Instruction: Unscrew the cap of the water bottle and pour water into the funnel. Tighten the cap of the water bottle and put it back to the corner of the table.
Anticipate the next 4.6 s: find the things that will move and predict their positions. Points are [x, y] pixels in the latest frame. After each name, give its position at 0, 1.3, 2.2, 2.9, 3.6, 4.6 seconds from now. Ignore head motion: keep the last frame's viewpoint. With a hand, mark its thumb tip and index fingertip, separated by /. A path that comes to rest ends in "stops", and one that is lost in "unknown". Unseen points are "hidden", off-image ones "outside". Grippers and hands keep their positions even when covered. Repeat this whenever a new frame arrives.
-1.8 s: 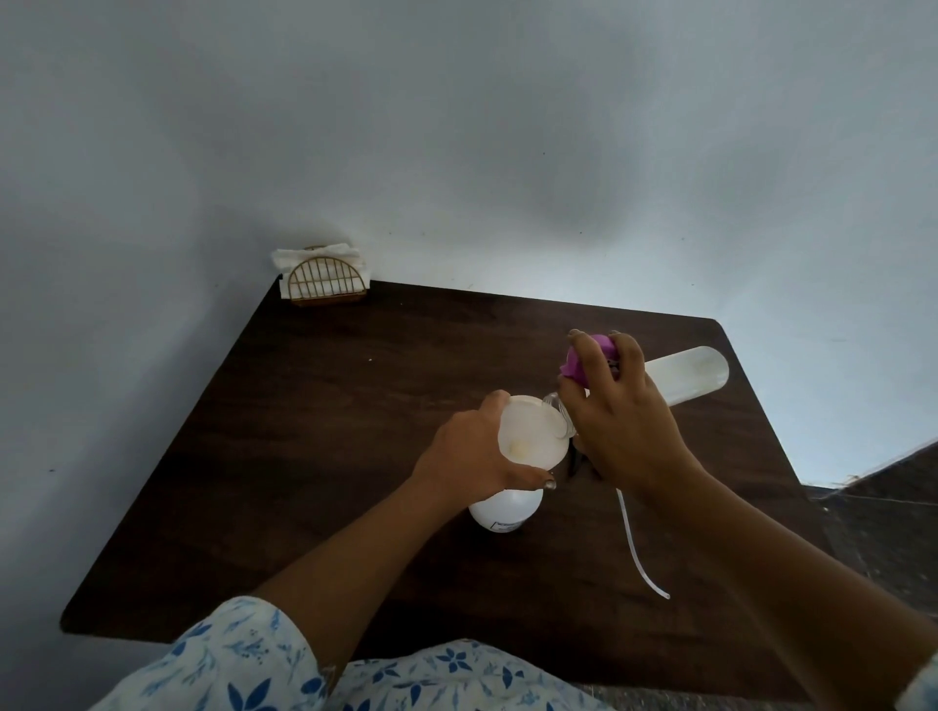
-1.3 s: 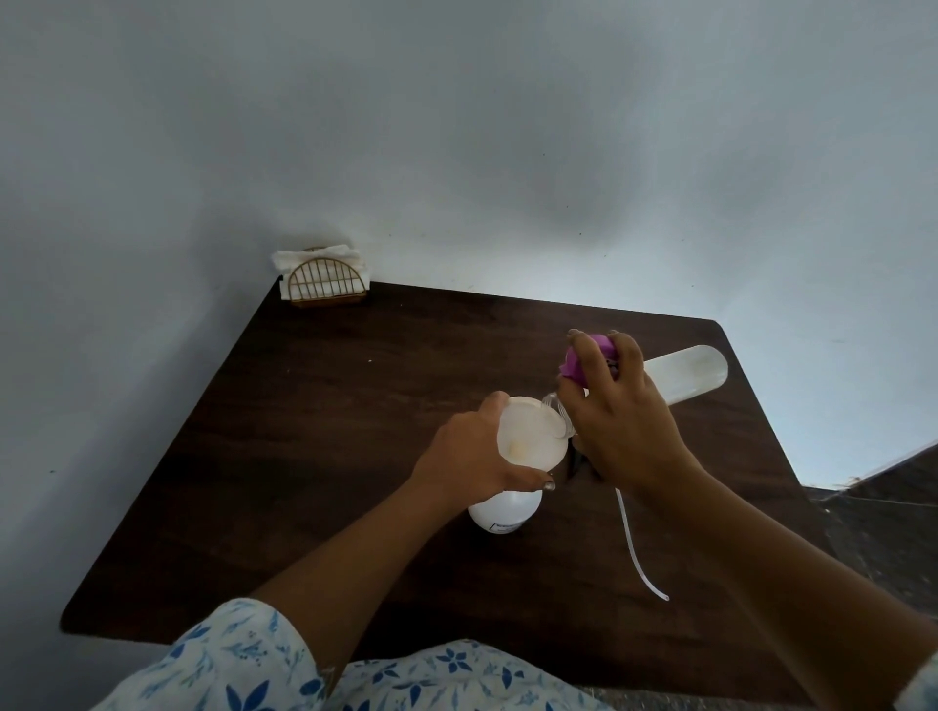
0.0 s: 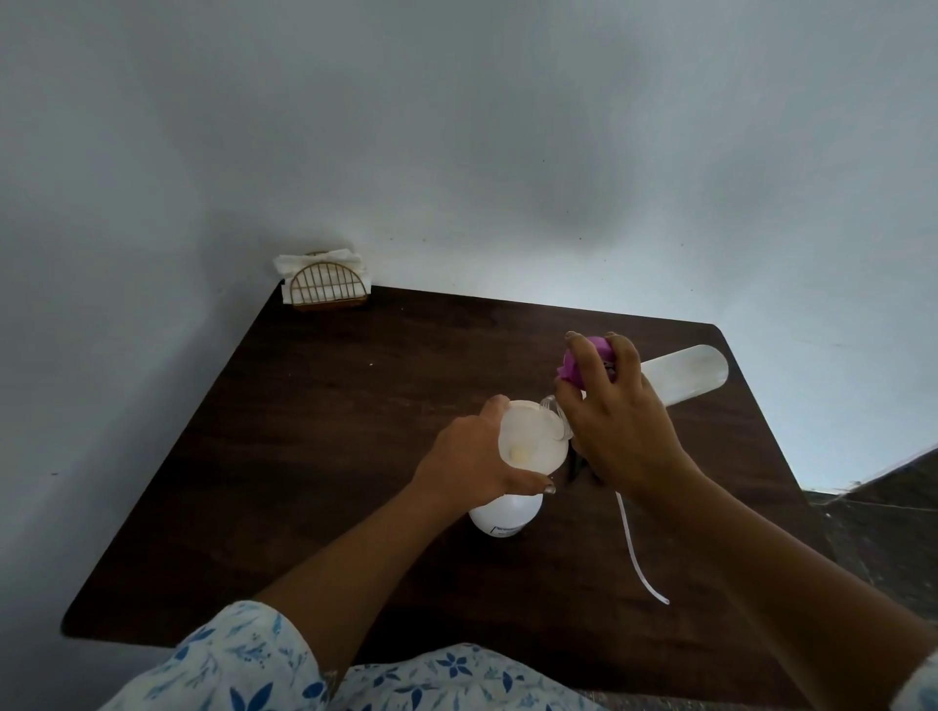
clear water bottle: [645, 386] [614, 452] [599, 250] [489, 264] [435, 293] [406, 293]
purple bottle cap: [588, 361] [629, 380] hidden [532, 80] [456, 134] [412, 152]
left hand: [549, 479]/[511, 396] [558, 483]/[507, 396] [637, 283]/[590, 193] [537, 263]/[492, 188] [489, 293]/[448, 223] [451, 295]/[413, 235]
right hand: [594, 423]/[577, 386] [564, 440]/[596, 386] [553, 182]/[606, 173] [473, 108]/[501, 73] [456, 198]/[387, 111] [364, 161]/[431, 168]

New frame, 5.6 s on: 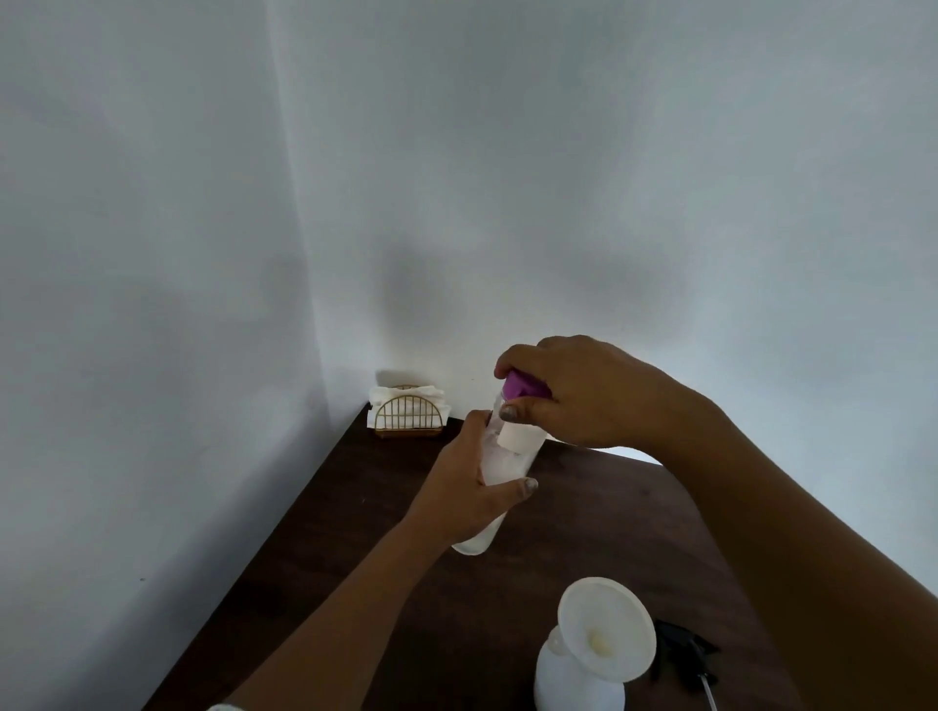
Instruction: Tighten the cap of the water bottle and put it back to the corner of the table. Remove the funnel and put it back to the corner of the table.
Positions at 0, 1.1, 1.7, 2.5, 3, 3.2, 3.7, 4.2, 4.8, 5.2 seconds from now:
clear water bottle: [498, 469] [487, 411] stops
purple bottle cap: [526, 387] [493, 369] [486, 364] [494, 363] stops
white plastic funnel: [605, 629] [605, 629] [605, 629] [605, 629] [605, 629] [605, 629] [605, 629] [612, 610] [651, 621] [655, 625]
white spray bottle: [576, 680] [576, 680] [576, 680] [576, 680] [576, 680] [576, 680] [576, 680] [587, 699] [584, 690] [585, 690]
left hand: [536, 474]/[508, 418] [503, 422]/[482, 393] [497, 415]/[482, 394] [495, 410]/[472, 382] [550, 494]/[525, 436] [574, 546]/[538, 481] [594, 688]/[550, 574] [589, 697]/[558, 591] [596, 676]/[583, 624] [593, 674]/[577, 619]
right hand: [493, 404]/[487, 363] [480, 371]/[489, 350] [490, 379]/[484, 346] [488, 402]/[504, 346] [540, 466]/[559, 407] [591, 519]/[604, 456] [602, 708]/[612, 563] [598, 654]/[592, 549] [649, 644]/[646, 564] [658, 647]/[656, 570]

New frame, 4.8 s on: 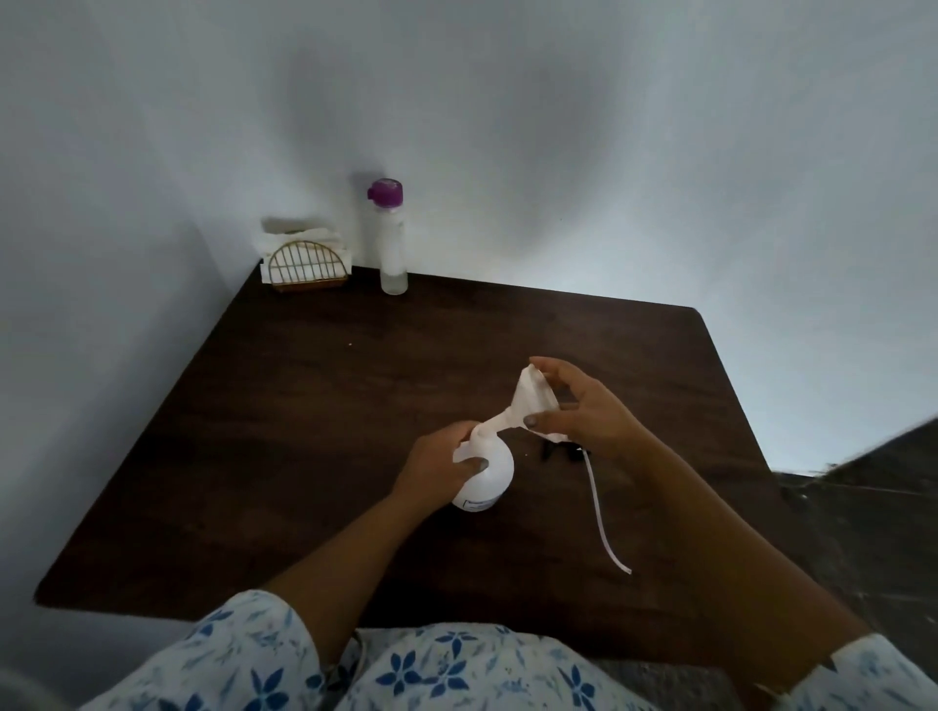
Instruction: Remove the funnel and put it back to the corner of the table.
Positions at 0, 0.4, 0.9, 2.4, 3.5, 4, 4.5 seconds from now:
white plastic funnel: [529, 405] [533, 407] [531, 405] [523, 395] [457, 267] [449, 282] [447, 288]
left hand: [486, 457]/[478, 421] [484, 456]/[473, 419] [483, 455]/[473, 419] [482, 452]/[481, 419] [448, 284]/[436, 263] [432, 290]/[439, 278] [432, 297]/[435, 285]
right hand: [523, 421]/[527, 359] [532, 421]/[536, 363] [517, 430]/[526, 361] [520, 420]/[512, 354] [442, 282]/[472, 243] [438, 305]/[458, 265] [434, 306]/[458, 274]

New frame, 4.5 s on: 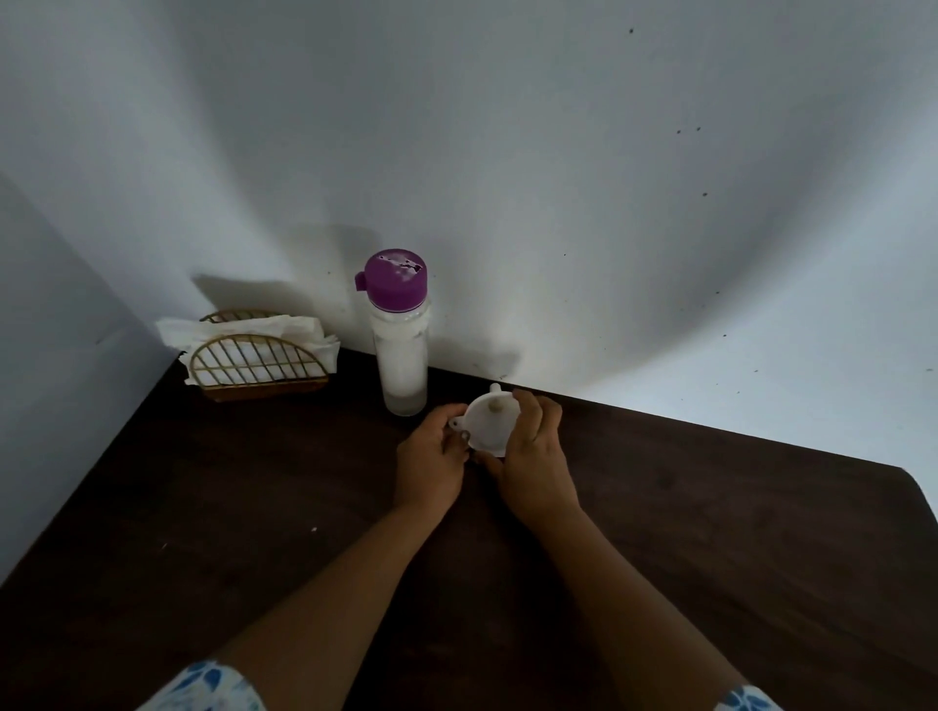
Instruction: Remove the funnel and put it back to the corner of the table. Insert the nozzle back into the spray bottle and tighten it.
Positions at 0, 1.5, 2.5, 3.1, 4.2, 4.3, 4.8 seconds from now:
white plastic funnel: [492, 422] [474, 432] stops
black spray nozzle with tube: [650, 663] [650, 663] [611, 632] [799, 483] [821, 682] [764, 690] outside
left hand: [465, 433]/[472, 411] outside outside outside outside outside outside
right hand: [467, 452]/[512, 392] outside outside outside unknown

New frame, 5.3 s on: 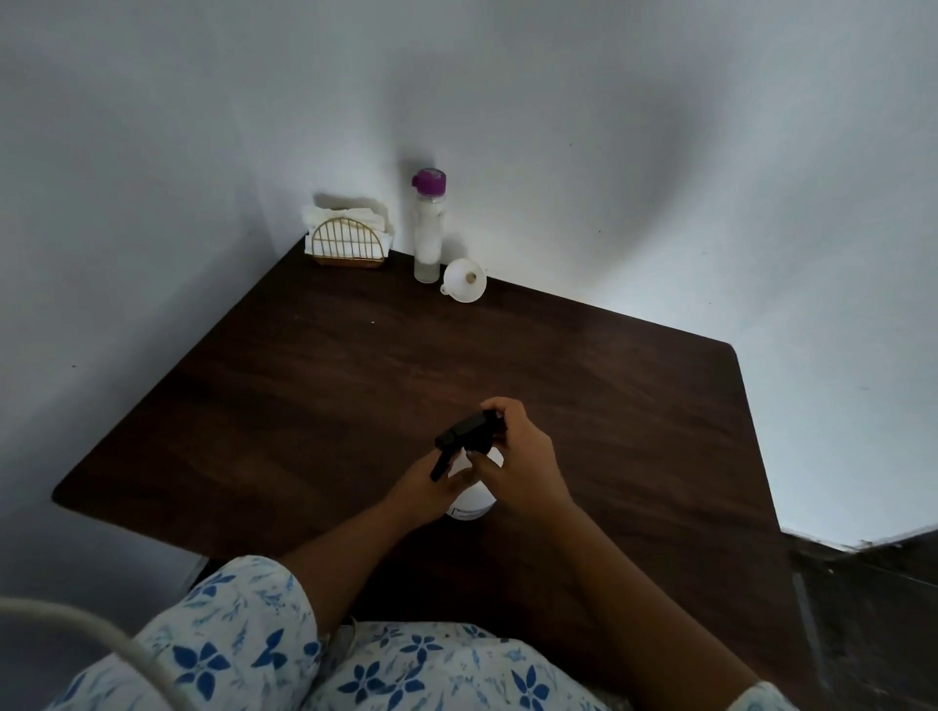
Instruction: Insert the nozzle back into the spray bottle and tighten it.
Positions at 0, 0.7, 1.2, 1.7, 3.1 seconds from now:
black spray nozzle with tube: [469, 437] [470, 424] [473, 423] [477, 422] [478, 417]
right hand: [470, 453]/[477, 407] [462, 455]/[486, 446] [465, 453]/[474, 421] [458, 452]/[474, 436] [459, 446]/[471, 415]

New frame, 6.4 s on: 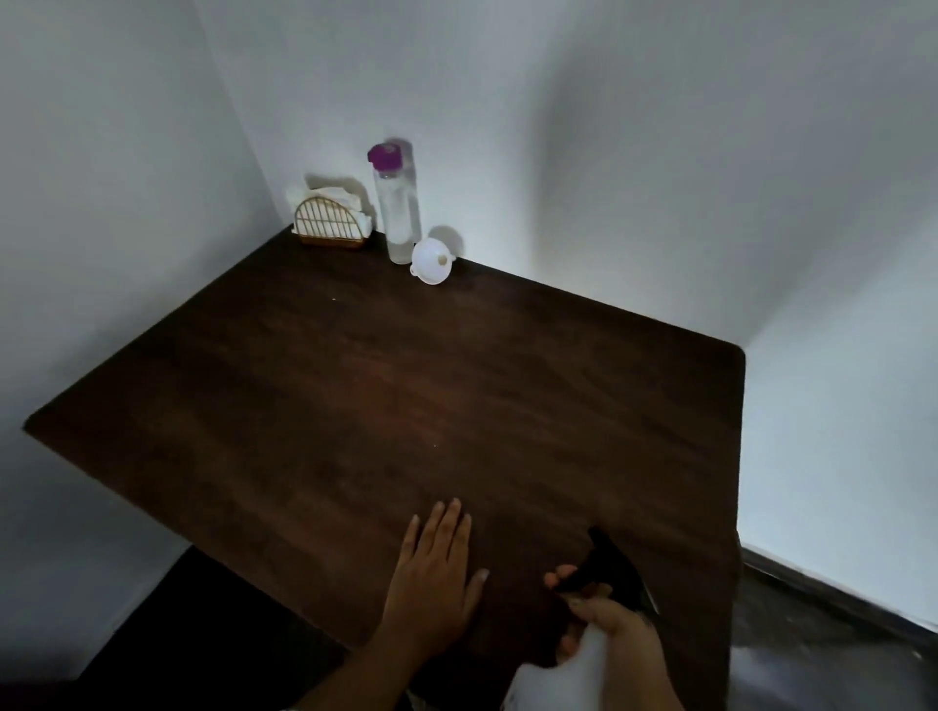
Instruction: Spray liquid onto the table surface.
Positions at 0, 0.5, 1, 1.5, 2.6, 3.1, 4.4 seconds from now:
white spray bottle: [560, 686] [567, 710] outside outside [467, 302] [453, 239] [458, 237]
black spray nozzle with tube: [610, 572] [611, 597] [613, 608] [612, 623] [482, 251] [475, 192] [476, 179]
left hand: [481, 582]/[459, 540] [480, 578]/[459, 534] [478, 582]/[459, 536] [478, 587]/[458, 543] [400, 458]/[404, 429] [409, 374]/[411, 353] [325, 378]/[327, 357]
right hand: [564, 613]/[551, 588] [568, 645]/[552, 600] [557, 644]/[555, 597] [556, 660]/[561, 622] [475, 286]/[484, 280] [468, 226]/[491, 226] [343, 263]/[363, 247]

